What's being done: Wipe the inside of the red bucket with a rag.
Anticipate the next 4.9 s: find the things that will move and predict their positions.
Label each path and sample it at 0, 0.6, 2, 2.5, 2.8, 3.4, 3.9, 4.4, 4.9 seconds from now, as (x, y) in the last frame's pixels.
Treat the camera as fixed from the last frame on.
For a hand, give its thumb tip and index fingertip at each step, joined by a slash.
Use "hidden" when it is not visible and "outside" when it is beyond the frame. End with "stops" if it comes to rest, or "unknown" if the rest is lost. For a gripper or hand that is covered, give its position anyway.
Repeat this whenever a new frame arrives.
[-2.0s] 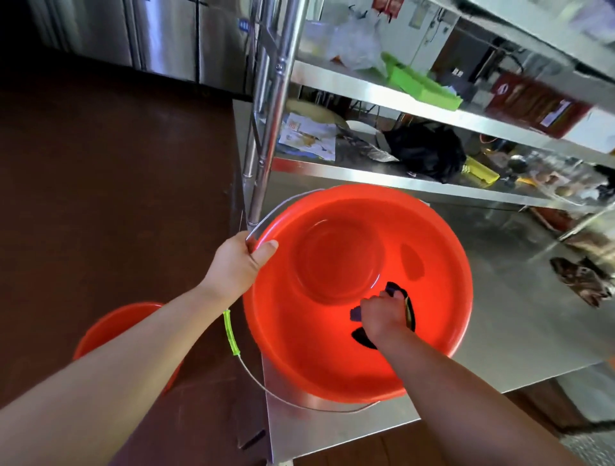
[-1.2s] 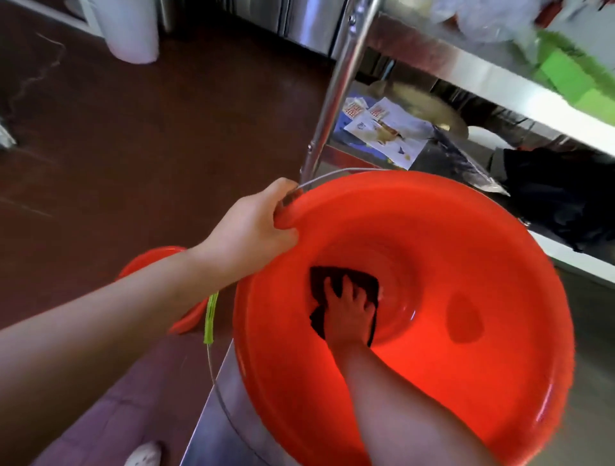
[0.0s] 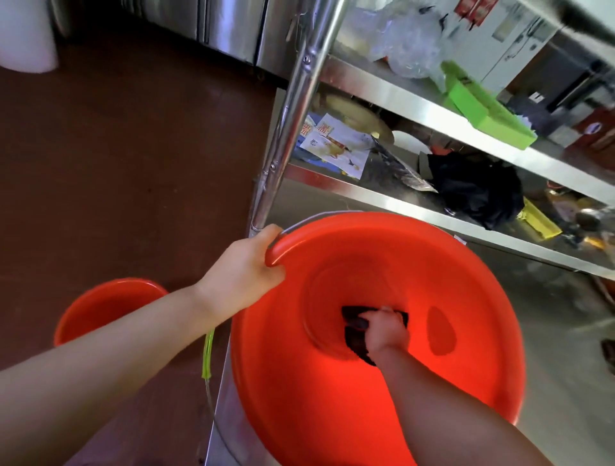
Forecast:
red bucket with wire handle: (375, 336) (375, 312) (343, 348) (344, 342) (369, 348) (355, 371) (355, 382) (377, 399) (395, 394)
dark gray and yellow rag: (370, 331) (324, 287) (327, 372) (298, 358) (414, 313) (292, 396) (424, 406) outside (470, 462)
left hand: (281, 268)/(288, 248) (274, 263)/(280, 245) (271, 273)/(269, 253) (275, 274)/(273, 264) (301, 253)/(298, 249) (296, 272)/(293, 259) (309, 267)/(309, 255) (312, 296)/(312, 275) (310, 327)/(316, 314)
right hand: (366, 321)/(357, 313) (308, 294)/(308, 270) (300, 368)/(309, 366) (275, 356)/(281, 323) (384, 325)/(381, 297) (268, 388)/(279, 355) (373, 414)/(399, 391) outside/(281, 422) (438, 465)/(452, 465)

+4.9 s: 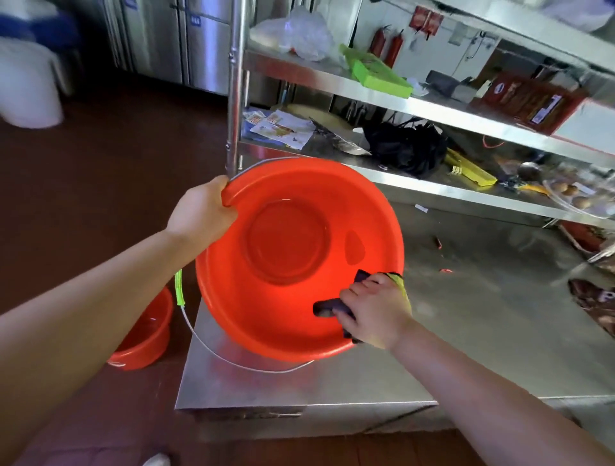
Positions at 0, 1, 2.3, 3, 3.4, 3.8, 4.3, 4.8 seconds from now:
red bucket with wire handle: (300, 258) (281, 243) (247, 251) (253, 258) (245, 253) (239, 251) (241, 261) (224, 246)
dark gray and yellow rag: (363, 303) (271, 165) (285, 164) (271, 165) (296, 163) (324, 201) (282, 168) (312, 203)
left hand: (227, 208)/(231, 199) (219, 195)/(219, 186) (197, 173)/(191, 171) (213, 177)/(211, 168) (192, 170)/(189, 166) (179, 177)/(165, 179) (222, 164)/(226, 154) (169, 161)/(158, 140)
right hand: (339, 306)/(353, 310) (268, 182)/(268, 139) (278, 176)/(294, 149) (264, 173)/(260, 130) (312, 191)/(302, 142) (320, 206)/(337, 161) (273, 180)/(269, 129) (307, 202)/(323, 164)

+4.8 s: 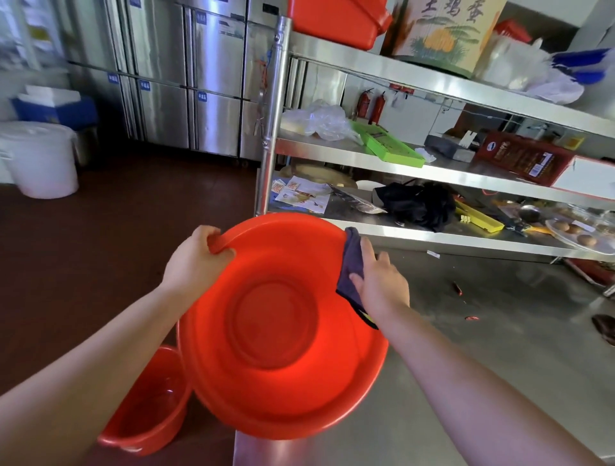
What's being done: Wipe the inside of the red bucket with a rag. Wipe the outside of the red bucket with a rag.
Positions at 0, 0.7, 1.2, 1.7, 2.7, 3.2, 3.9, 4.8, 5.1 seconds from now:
red bucket with wire handle: (283, 325) (296, 329) (312, 338) (317, 308) (305, 342) (303, 334) (309, 328) stops
dark gray and yellow rag: (357, 275) (359, 261) (391, 286) (442, 314) (340, 288) (327, 270) (376, 255) (343, 291) (337, 289)
left hand: (231, 250)/(219, 230) (243, 260)/(243, 253) (269, 259)/(270, 255) (263, 263)/(254, 272) (304, 247)/(300, 250) (308, 243)/(303, 248) (311, 240)/(310, 247) stops
right hand: (353, 274)/(365, 238) (359, 273)/(363, 232) (399, 295)/(396, 258) (456, 300)/(462, 282) (339, 302)/(337, 274) (293, 285)/(327, 267) (394, 217)/(389, 222) (367, 256)/(368, 257) (320, 275)/(332, 272)

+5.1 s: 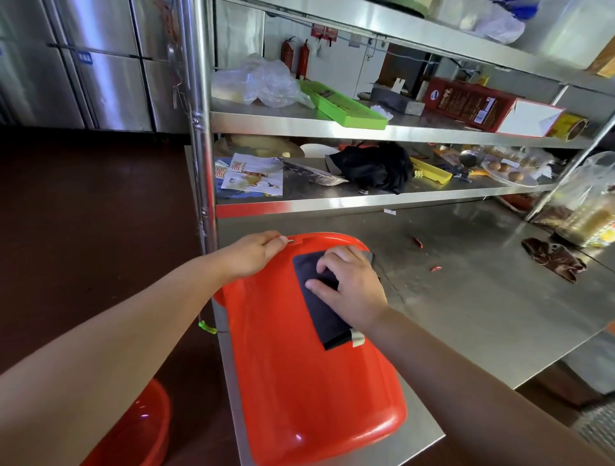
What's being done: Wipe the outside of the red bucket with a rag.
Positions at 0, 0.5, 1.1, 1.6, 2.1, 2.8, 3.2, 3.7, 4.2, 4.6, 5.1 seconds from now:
red bucket with wire handle: (306, 346) (308, 346) (300, 335) (298, 341) (281, 339) (300, 332) (304, 325) (305, 326) (297, 329) (313, 340) (295, 343)
dark gray and yellow rag: (332, 295) (334, 289) (351, 392) (320, 282) (327, 392) (315, 272) (352, 370) (326, 277) (352, 366) (338, 299) (343, 374)
left hand: (286, 238)/(287, 244) (286, 232)/(286, 232) (291, 235)/(299, 226) (279, 235)/(286, 242) (247, 246)/(259, 250) (262, 234)/(269, 234) (262, 237)/(282, 231) (290, 214)/(287, 218) (261, 227)/(262, 231) (279, 233)/(275, 242) (245, 244)/(257, 246)
right hand: (309, 282)/(321, 275) (305, 288)/(299, 256) (321, 421)/(310, 372) (284, 287)/(283, 253) (297, 416)/(288, 361) (276, 281)/(274, 244) (325, 408)/(312, 354) (297, 281)/(291, 246) (330, 395)/(316, 346) (312, 303)/(303, 264) (318, 402)/(303, 349)

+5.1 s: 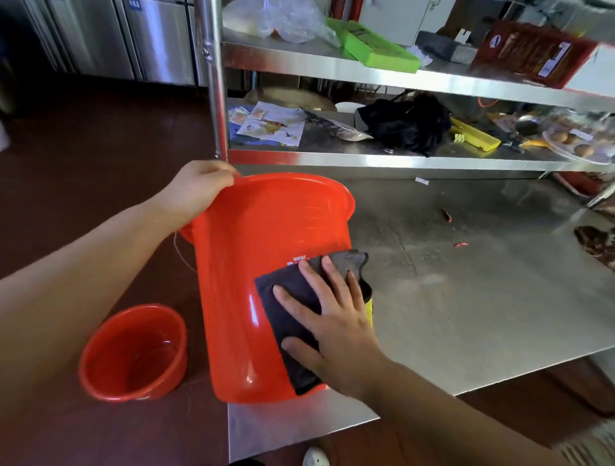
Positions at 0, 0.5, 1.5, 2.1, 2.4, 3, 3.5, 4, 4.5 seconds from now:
red bucket with wire handle: (277, 283) (301, 267) (303, 270) (295, 262) (295, 257) (283, 268) (283, 269) (317, 284) (325, 279)
dark gray and yellow rag: (313, 315) (321, 263) (331, 279) (325, 294) (330, 288) (305, 216) (314, 290) (328, 251) (368, 325)
left hand: (236, 178)/(247, 182) (279, 160)/(276, 176) (272, 161)/(271, 167) (252, 162)/(252, 171) (291, 160)/(285, 166) (241, 168)/(251, 176) (248, 169)/(249, 183) (253, 208)/(258, 210) (310, 174)/(303, 187)
right hand: (283, 336)/(277, 286) (285, 284)/(280, 237) (296, 293)/(291, 248) (297, 313)/(290, 270) (305, 300)/(296, 259) (269, 217)/(272, 184) (289, 304)/(280, 262) (296, 269)/(289, 230) (344, 359)/(330, 311)

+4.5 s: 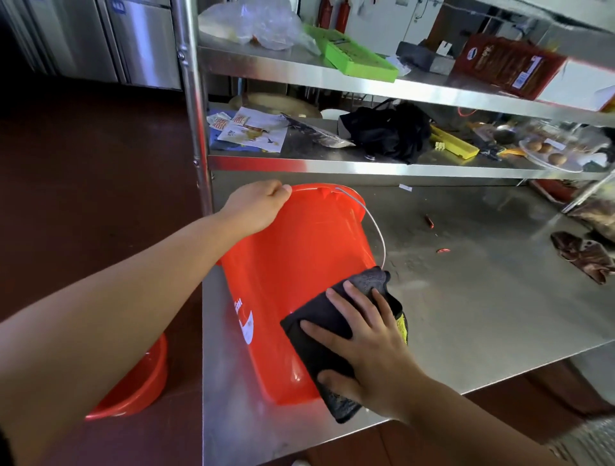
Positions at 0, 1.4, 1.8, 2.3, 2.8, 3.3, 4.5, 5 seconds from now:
red bucket with wire handle: (303, 288) (284, 295) (275, 299) (266, 286) (260, 295) (239, 293) (258, 293) (253, 301)
dark gray and yellow rag: (344, 336) (306, 262) (304, 272) (301, 319) (283, 240) (273, 316) (286, 291) (280, 280)
left hand: (287, 182)/(280, 194) (283, 173)/(274, 186) (248, 173)/(250, 186) (264, 177)/(265, 187) (239, 175)/(241, 180) (207, 186)/(212, 196) (240, 181)/(242, 192) (198, 199)/(204, 210)
right hand: (319, 372)/(305, 322) (277, 264)/(274, 227) (279, 278)/(271, 240) (276, 337)/(265, 289) (250, 240)/(249, 207) (247, 333)/(235, 288) (260, 295)/(255, 253) (254, 288)/(248, 247)

